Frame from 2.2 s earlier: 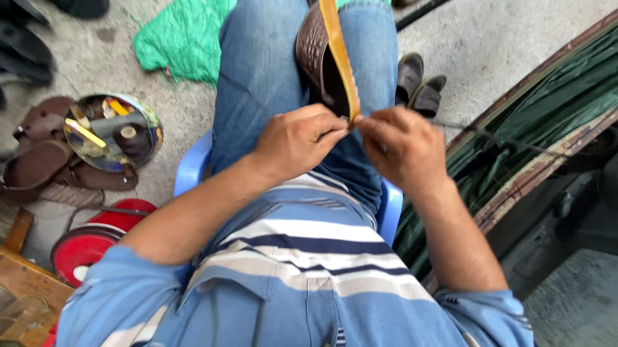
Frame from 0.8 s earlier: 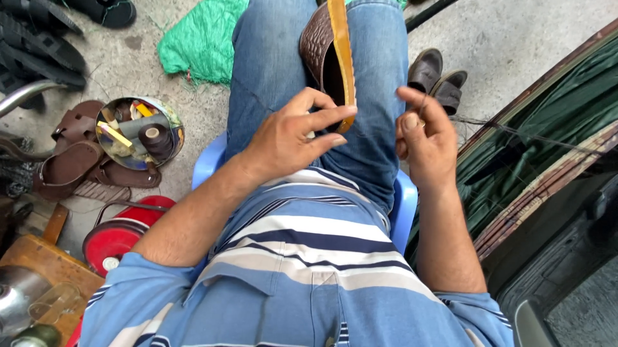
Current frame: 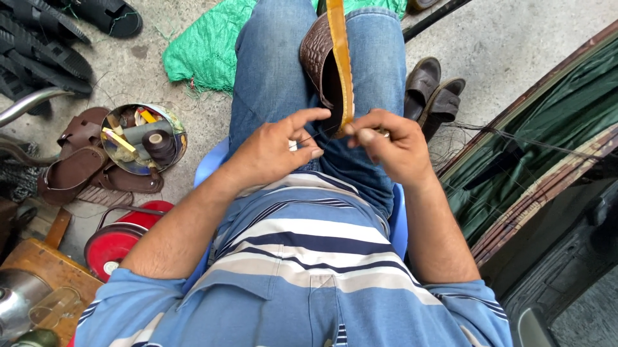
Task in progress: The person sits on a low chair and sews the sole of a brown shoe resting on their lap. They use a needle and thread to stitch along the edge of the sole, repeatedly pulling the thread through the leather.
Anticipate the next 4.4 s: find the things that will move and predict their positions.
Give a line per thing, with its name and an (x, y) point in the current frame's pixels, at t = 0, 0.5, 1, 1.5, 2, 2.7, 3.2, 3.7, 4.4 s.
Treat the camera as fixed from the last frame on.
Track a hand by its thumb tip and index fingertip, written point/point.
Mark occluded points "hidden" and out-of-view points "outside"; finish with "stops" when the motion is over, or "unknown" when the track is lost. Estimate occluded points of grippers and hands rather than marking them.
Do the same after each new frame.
brown sandal with tan sole: (330, 64) (330, 64) (330, 64) (330, 64) (330, 64) (331, 71) (327, 77) (332, 78) (327, 80)
brass-handled stitching awl: (380, 133) (380, 137) (380, 140) (384, 147) (363, 132) (360, 135) (357, 144) (366, 146) (385, 151)
dark sewing thread: (333, 134) (328, 123) (348, 129) (352, 140) (306, 125) (261, 120) (257, 124) (351, 138) (353, 142)
left hand: (316, 150)/(327, 111) (312, 119)/(318, 109) (296, 161)/(301, 170) (324, 141)/(335, 113) (168, 73)/(164, 46) (343, 141)/(344, 136) (327, 147)/(327, 143) (337, 143)/(348, 135) (326, 144)/(345, 125)
right hand: (359, 136)/(350, 133) (448, 100)/(444, 114) (356, 130)/(356, 125) (357, 145)/(360, 146) (369, 143)/(356, 125) (370, 145)/(352, 131) (358, 152)/(346, 142) (362, 152)/(352, 139) (359, 151)/(360, 143)

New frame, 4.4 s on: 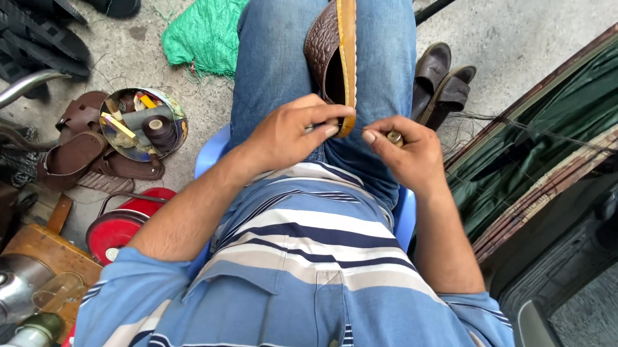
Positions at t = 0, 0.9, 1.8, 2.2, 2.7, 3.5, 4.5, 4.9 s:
brass-handled stitching awl: (393, 138) (392, 118) (387, 135) (394, 108) (364, 128) (374, 130) (369, 134) (396, 130)
dark sewing thread: (359, 127) (352, 113) (350, 132) (326, 117) (301, 114) (267, 110) (332, 116) (361, 119)
left hand: (332, 130)/(352, 109) (320, 125)/(327, 103) (328, 132)/(336, 119) (272, 94)/(279, 81) (338, 140)/(339, 124) (353, 130)/(353, 126) (340, 122)/(362, 109) (332, 132)/(350, 103)
right hand: (366, 137)/(367, 129) (367, 113)/(370, 113) (364, 132)/(361, 129) (383, 128)/(372, 110) (372, 137)/(357, 125) (373, 129)/(361, 121) (384, 144)/(368, 123) (362, 127)/(364, 122)

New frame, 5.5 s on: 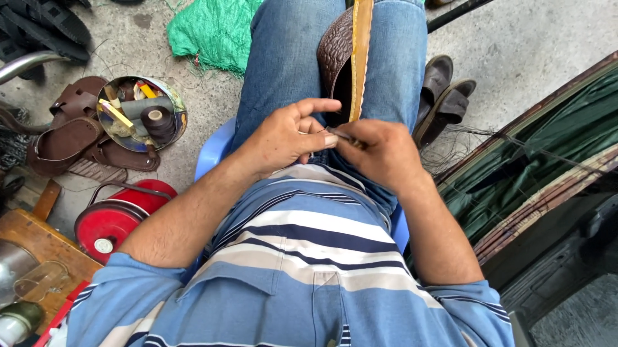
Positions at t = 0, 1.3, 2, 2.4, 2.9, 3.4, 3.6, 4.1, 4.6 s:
brass-handled stitching awl: (348, 138) (378, 112) (369, 137) (369, 136) (372, 145) (422, 139) (391, 147) (382, 153) (468, 123)
dark sewing thread: hidden (323, 122) (274, 109) (285, 110) (287, 102) (389, 132) (362, 139) (338, 142) (334, 138)
left hand: (329, 140)/(337, 104) (265, 97)/(270, 85) (350, 141)/(353, 136) (348, 141)/(352, 138) (347, 145)/(359, 139) (350, 134)/(369, 120) (339, 137)/(358, 115) (330, 159)/(340, 119) (314, 149)/(323, 142)
right hand: (338, 141)/(337, 130) (381, 129)/(369, 115) (376, 145)/(360, 131) (370, 145)/(360, 133) (363, 153)/(353, 139) (420, 156)/(408, 128) (370, 147)/(370, 135) (363, 152)/(354, 146) (456, 114)/(464, 92)

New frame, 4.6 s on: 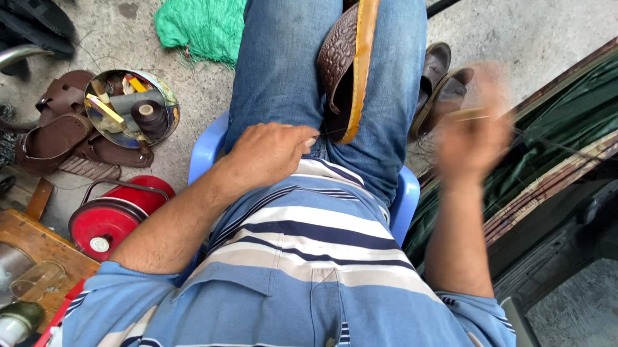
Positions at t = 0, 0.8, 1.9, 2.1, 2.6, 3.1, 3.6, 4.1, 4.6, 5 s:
brass-handled stitching awl: (467, 115) (389, 145) (370, 137) (366, 132) (366, 137) (374, 141) (422, 138) (393, 149) (459, 121) (392, 140)
dark sewing thread: (330, 133) (358, 142) (264, 124) (262, 126) (256, 131) (322, 132) (387, 132) (336, 137) (335, 139) (360, 131)
left hand: (310, 144)/(318, 137) (337, 138)/(350, 116) (348, 139)/(351, 132) (350, 137)/(352, 133) (344, 139)/(348, 133) (348, 144)/(359, 137) (348, 133)/(367, 122) (330, 156)/(338, 124) (311, 149)/(322, 147) (337, 137)/(344, 125)
right hand: (455, 105)/(464, 82) (362, 145)/(368, 140) (379, 147)/(361, 130) (376, 143)/(358, 129) (367, 139)/(356, 131) (374, 146)/(362, 133) (413, 158)/(395, 130) (376, 149)/(364, 145) (446, 106)/(464, 82) (367, 135)/(363, 127)

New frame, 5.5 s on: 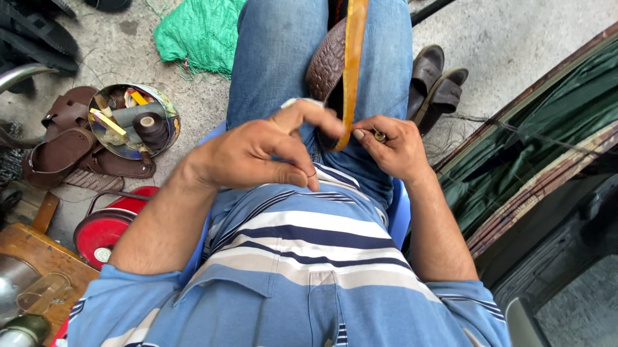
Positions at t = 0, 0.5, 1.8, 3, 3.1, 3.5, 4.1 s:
brass-handled stitching awl: (380, 136) (378, 143) (357, 137) (375, 137) (398, 137) (402, 142) (455, 120)
dark sewing thread: (348, 133) (345, 136) hidden hidden (370, 136) (363, 132) (325, 124)
left hand: (313, 180)/(319, 188) (329, 132)/(336, 117) (339, 141)/(342, 135) (339, 137)/(357, 122) (341, 131)/(359, 116) (332, 145)/(347, 117) (303, 135)/(314, 130)
right hand: (355, 131)/(355, 128) (351, 138)/(349, 132) (361, 148)/(347, 130) (386, 156)/(369, 132) (398, 153)/(388, 126) (374, 135)/(373, 130) (476, 78)/(476, 72)

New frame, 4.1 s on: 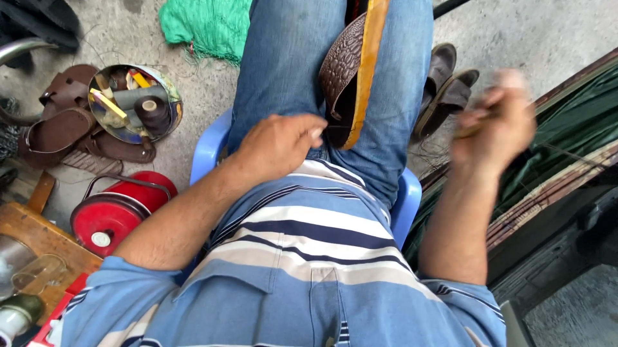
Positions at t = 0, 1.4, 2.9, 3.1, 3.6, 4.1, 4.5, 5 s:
brass-handled stitching awl: (469, 130) (379, 134) (372, 139) (374, 140) (406, 137) (402, 141) (406, 144) (409, 145)
dark sewing thread: (336, 126) (327, 130) (338, 146) (351, 142) (383, 132) (346, 131) stops
left hand: (314, 137)/(324, 132) (181, 95)/(191, 63) (325, 150)/(321, 149) (353, 152)/(364, 145) (353, 138)/(373, 126) (340, 155)/(343, 127) (337, 157)/(343, 129) (334, 159)/(342, 129)
right hand: (495, 88)/(494, 82) (390, 142)/(370, 123) (376, 147)/(363, 136) (375, 148)/(364, 137) (403, 159)/(387, 139) (379, 133)/(379, 133) (385, 140)/(384, 137) (387, 141)/(388, 141)

